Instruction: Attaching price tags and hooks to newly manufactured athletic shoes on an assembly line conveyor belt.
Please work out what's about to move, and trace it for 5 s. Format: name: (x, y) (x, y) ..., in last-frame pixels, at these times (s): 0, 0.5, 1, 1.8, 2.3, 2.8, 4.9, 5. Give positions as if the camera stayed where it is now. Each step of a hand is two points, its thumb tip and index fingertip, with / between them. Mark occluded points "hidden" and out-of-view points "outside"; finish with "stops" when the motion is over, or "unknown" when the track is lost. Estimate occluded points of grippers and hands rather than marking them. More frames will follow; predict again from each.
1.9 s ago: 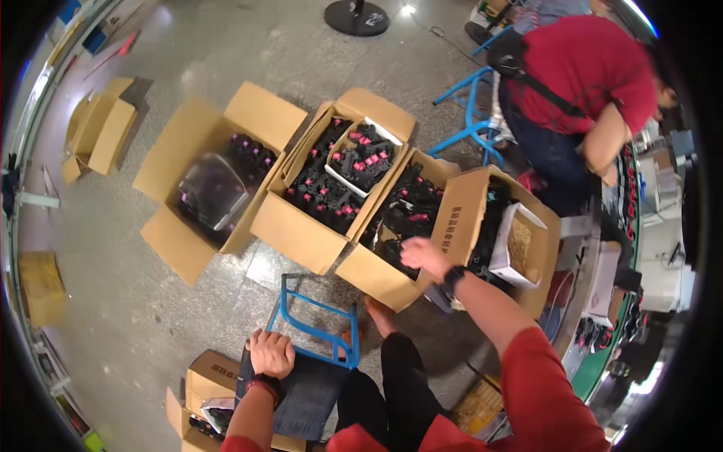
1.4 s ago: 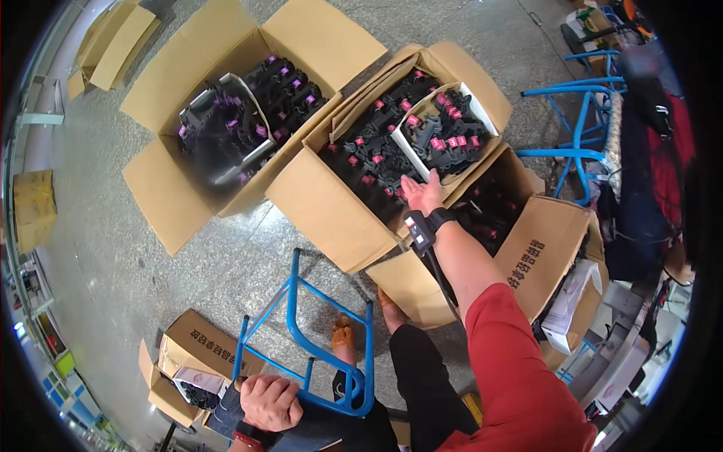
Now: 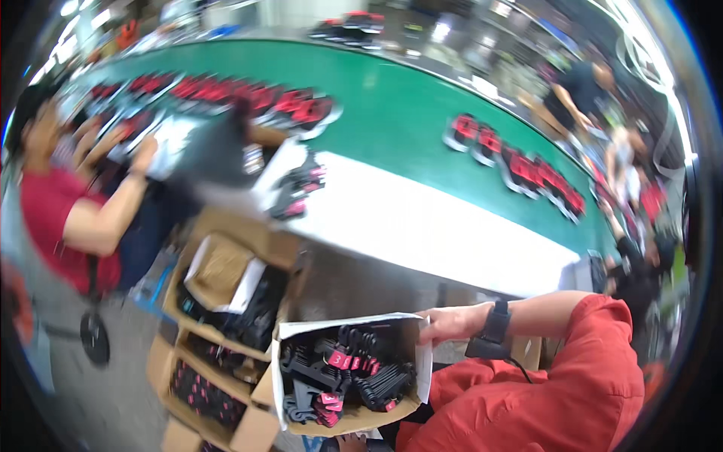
white cardboard box of hooks: (350, 373) (519, 268) (565, 302) (564, 323) (569, 300) (584, 278) (590, 280) (590, 280)
left hand: outside/(362, 437) (380, 355)/(378, 347) (421, 300)/(420, 295) (437, 276)/(436, 274) (438, 271)/(437, 270) (439, 292)/(439, 291) (474, 204)/(474, 206) (474, 204)/(474, 207)
right hand: (418, 342)/(408, 341) (552, 299)/(547, 302) (574, 337)/(568, 338) (573, 350)/(569, 348) (577, 331)/(572, 334) (591, 275)/(596, 268) (590, 305)/(594, 298) (590, 304)/(595, 297)

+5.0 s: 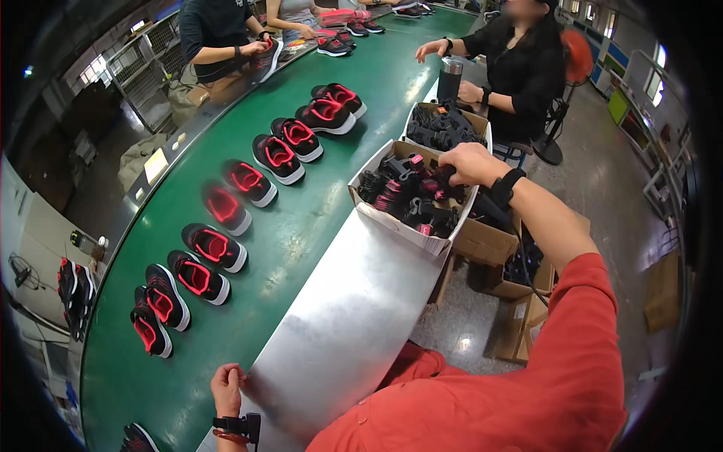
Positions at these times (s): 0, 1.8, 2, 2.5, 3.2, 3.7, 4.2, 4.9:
bunch of black hooks with pink tags: (441, 183) (330, 380) (332, 379) (337, 373) (347, 350) stops
black and red sneaker: (149, 324) (145, 335) (151, 350) (149, 360) (151, 366) (152, 367) (163, 354) (168, 362)
black and red sneaker: (167, 297) (167, 297) (167, 297) (167, 297) (167, 297) (167, 297) (162, 307) (164, 319)
black hook with pink tag: hidden hidden hidden hidden (205, 373) (207, 373) (190, 365) (191, 367)
left hand: (234, 368)/(237, 366) (174, 371)/(175, 364) (189, 377)/(189, 372) (188, 377)/(189, 375) (192, 377)/(191, 374) (191, 376)/(191, 375) (193, 381)/(183, 364) (190, 378)/(191, 373)
right hand: (453, 181)/(444, 165) (323, 370)/(317, 367) (321, 368)/(317, 362) (330, 370)/(326, 361) (208, 366)/(218, 370) (211, 371)/(221, 374) (181, 336)/(171, 328) (196, 350)/(190, 342)

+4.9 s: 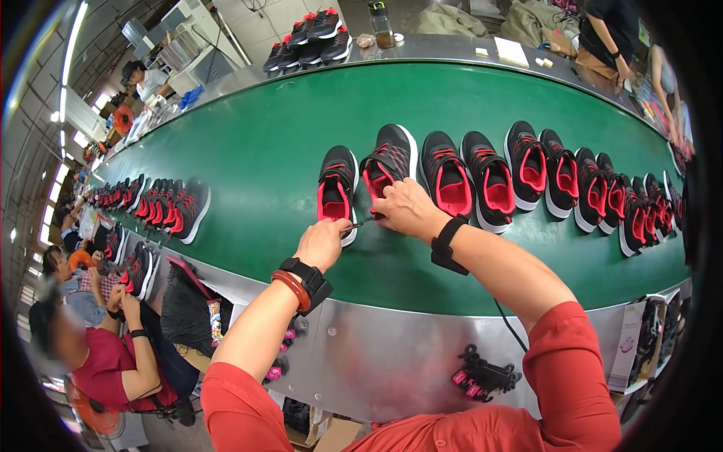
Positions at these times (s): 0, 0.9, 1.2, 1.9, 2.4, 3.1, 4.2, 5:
bunch of black hooks with pink tags: (486, 375) (491, 377) (491, 377) (521, 375) (521, 375) (521, 375) (521, 375) (583, 363)
black and red sneaker: (337, 194) (351, 198) stops
black and red sneaker: (390, 169) (390, 192) stops
black and red sneaker: (445, 177) (450, 185) (444, 180) (426, 185) (425, 184) (443, 196) (446, 205) (454, 205)
black and red sneaker: (488, 181) (488, 181) (488, 181) (488, 181) (488, 181) (489, 182) (480, 198) (480, 198)
black and red sneaker: (525, 165) (525, 165) (525, 165) (525, 165) (525, 165) (525, 165) (525, 165) (518, 183)
black hook with pink tag: (355, 226) (372, 247) stops
black hook with pink tag: hidden hidden hidden (467, 263) (471, 259) (458, 235) (476, 260) (476, 260)
left hand: (340, 231)/(346, 227) (426, 215)/(437, 204) (430, 232)/(437, 219) (434, 245)/(439, 235) (433, 245)/(438, 235) (426, 248)/(447, 228) (431, 249)/(453, 231) (521, 238)/(525, 234)
right hand: (380, 222)/(384, 210) (512, 376)/(513, 358) (517, 375)/(519, 366) (478, 273)/(469, 252) (478, 272)/(471, 252) (493, 226)/(489, 197) (526, 273)/(525, 258) (565, 359)/(566, 354)

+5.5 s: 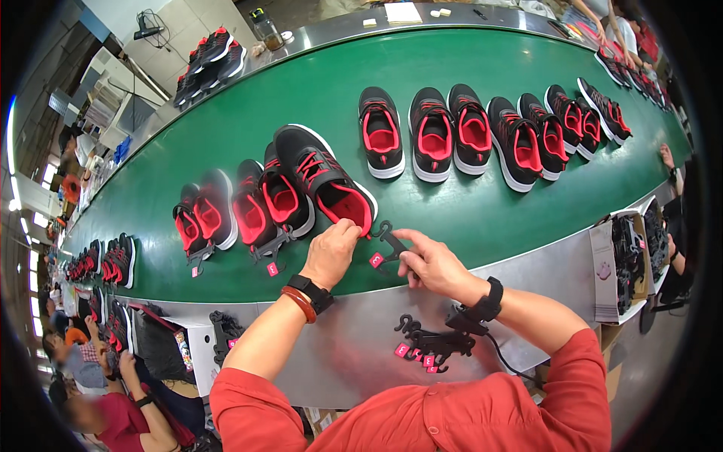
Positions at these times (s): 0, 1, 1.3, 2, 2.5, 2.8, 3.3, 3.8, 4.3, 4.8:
bunch of black hooks with pink tags: (433, 344) (433, 344) (433, 344) (433, 344) (433, 344) (433, 344) (433, 344) (512, 329) (552, 306) (552, 306)
black and red sneaker: (324, 180) (336, 177) (336, 179) (340, 179) (334, 186) (336, 186) (338, 179) stops
black and red sneaker: (381, 132) (381, 132) (381, 132) (381, 132) (385, 147) (388, 152) (382, 164) stops
black and red sneaker: (430, 134) (430, 134) (430, 134) (430, 134) (430, 134) (430, 134) (430, 134) (429, 133) (449, 144) (432, 149)
black hook with pink tag: (391, 249) (377, 238) (377, 241) (380, 240) (365, 214) (367, 217) (392, 223) stops
black hook with pink tag: hidden hidden hidden hidden hidden hidden hidden hidden (515, 248) (489, 226)
left hand: (355, 240)/(358, 232) (354, 225)/(354, 216) (355, 225)/(355, 216) (364, 240)/(368, 223) (349, 227)/(354, 219) (350, 230)/(358, 220) (349, 245)/(368, 211) (421, 170)/(422, 161) (457, 207)/(463, 196) (456, 212)/(459, 203)
right hand: (405, 257)/(394, 236) (393, 246)/(385, 227) (393, 246)/(384, 230) (386, 212)/(385, 215) (394, 196)/(392, 178) (396, 209)/(395, 190) (449, 229)/(437, 209) (507, 331)/(505, 315) (519, 255)/(514, 250) (493, 229)/(484, 222)

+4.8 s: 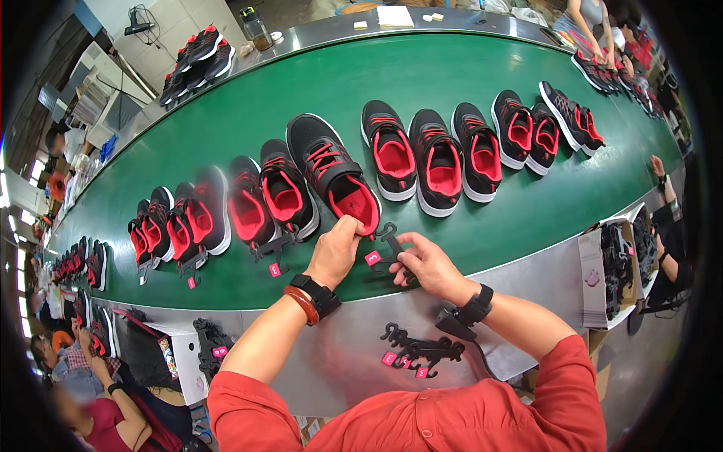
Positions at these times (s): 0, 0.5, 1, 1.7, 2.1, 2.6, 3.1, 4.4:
bunch of black hooks with pink tags: (420, 350) (420, 350) (420, 350) (420, 350) (420, 350) (420, 350) (484, 338) (567, 300)
black and red sneaker: (332, 173) (358, 176) (345, 180) (344, 179) (346, 180) (354, 173) (289, 188) (289, 188)
black and red sneaker: (389, 150) (389, 150) (386, 148) (390, 154) (396, 153) (362, 172) stops
black hook with pink tag: (390, 252) (381, 251) (367, 221) (373, 217) (376, 220) (377, 234) stops
left hand: (360, 236)/(361, 227) (360, 234)/(373, 214) (340, 233)/(359, 208) (346, 232)/(362, 211) (354, 232)/(368, 214) (344, 236)/(367, 210) (441, 210)/(446, 193) (447, 225)/(455, 213)
right hand: (400, 254)/(393, 246) (391, 249)/(377, 241) (406, 192)/(405, 180) (397, 214)/(407, 196) (396, 212)/(399, 200) (450, 256)/(450, 247) (483, 343)/(483, 329) (483, 239)/(480, 242)

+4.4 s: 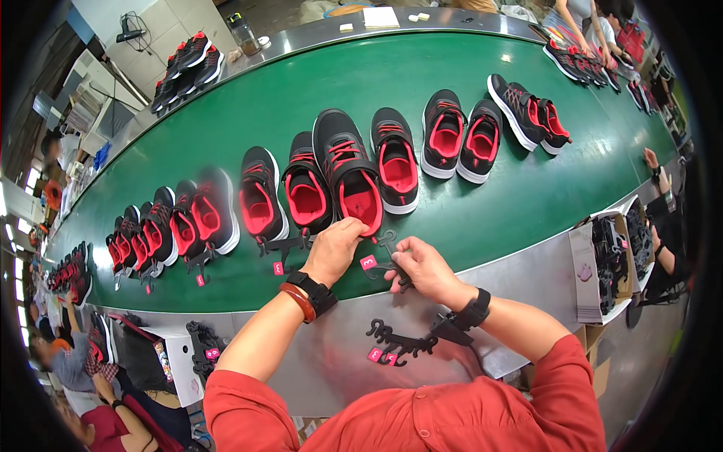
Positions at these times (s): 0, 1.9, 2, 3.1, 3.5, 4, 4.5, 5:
bunch of black hooks with pink tags: (401, 342) (401, 342) (401, 342) (439, 337) (441, 331) stops
black and red sneaker: (347, 172) (344, 185) (344, 185) (434, 131) (454, 167) (437, 166) (432, 168) (411, 179)
black and red sneaker: (395, 160) (393, 157) (395, 157) (447, 149) (457, 156) (457, 156) (457, 156) (443, 158)
black hook with pink tag: (387, 260) (373, 223) (373, 223) hidden hidden hidden hidden hidden
black hook with pink tag: hidden hidden hidden hidden (468, 287) (466, 241) (456, 246) (429, 222)
left hand: (359, 240)/(365, 228) (354, 235)/(367, 222) (356, 235)/(368, 223) (459, 183)/(451, 165) (457, 215)/(464, 185) (447, 225)/(448, 215) (446, 229)/(465, 207) (412, 231)/(420, 220)
right hand: (395, 255)/(395, 257) (400, 219)/(410, 198) (399, 220)/(407, 200) (439, 338)/(443, 327) (478, 286)/(474, 280) (478, 250)/(470, 232) (469, 237)/(457, 230) (469, 206)/(469, 187)

